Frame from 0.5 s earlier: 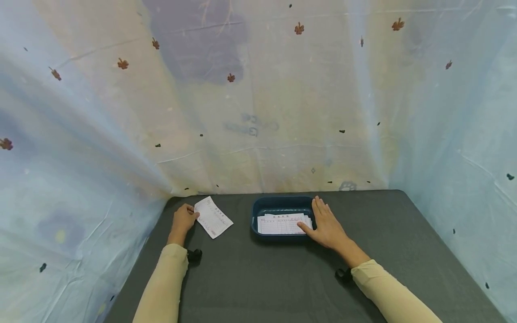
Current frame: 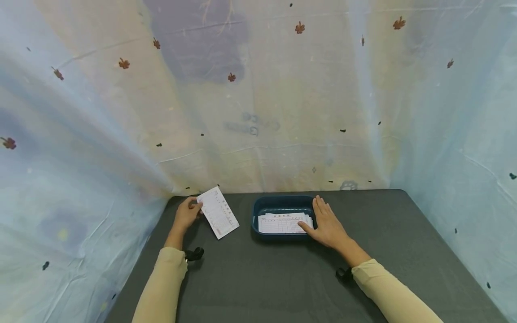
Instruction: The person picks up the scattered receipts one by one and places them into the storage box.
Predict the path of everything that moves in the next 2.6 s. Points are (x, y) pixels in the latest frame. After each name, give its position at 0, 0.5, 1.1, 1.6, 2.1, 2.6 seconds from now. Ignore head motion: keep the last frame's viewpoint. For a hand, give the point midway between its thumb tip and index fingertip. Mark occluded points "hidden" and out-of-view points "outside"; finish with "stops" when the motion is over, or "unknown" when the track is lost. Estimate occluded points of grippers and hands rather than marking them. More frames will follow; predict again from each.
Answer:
white paper receipt: (218, 213) (224, 199) (242, 198) (258, 202) (269, 206) (279, 210)
left hand: (196, 202) (199, 198) (220, 200) (238, 203) (251, 206) (258, 205)

